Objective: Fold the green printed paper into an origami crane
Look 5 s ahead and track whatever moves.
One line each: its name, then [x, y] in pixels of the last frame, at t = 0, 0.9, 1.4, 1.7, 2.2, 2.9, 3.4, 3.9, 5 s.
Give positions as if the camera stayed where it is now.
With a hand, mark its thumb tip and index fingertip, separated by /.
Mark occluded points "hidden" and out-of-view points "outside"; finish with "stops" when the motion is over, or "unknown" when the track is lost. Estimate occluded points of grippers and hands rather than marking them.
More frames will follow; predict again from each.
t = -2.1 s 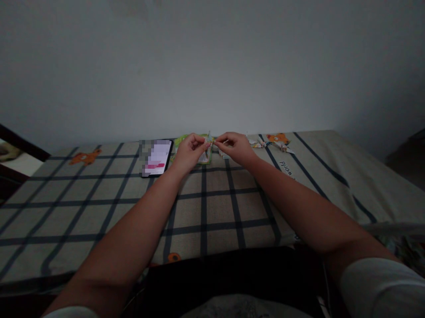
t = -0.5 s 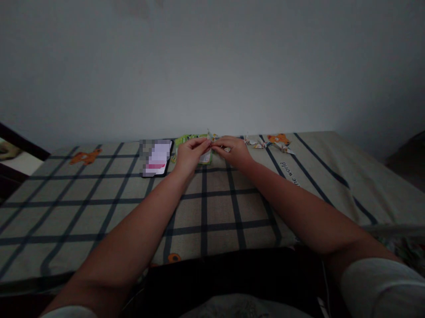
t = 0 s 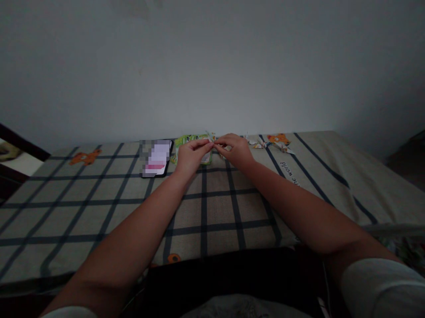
left hand: [215, 144]/[211, 142] [212, 145]/[211, 143] [210, 148]/[211, 146] [211, 148]/[211, 147] [211, 147]/[211, 146] [208, 146]/[208, 146] [208, 146]/[209, 141] [209, 144]/[206, 135] [212, 147]/[212, 145]

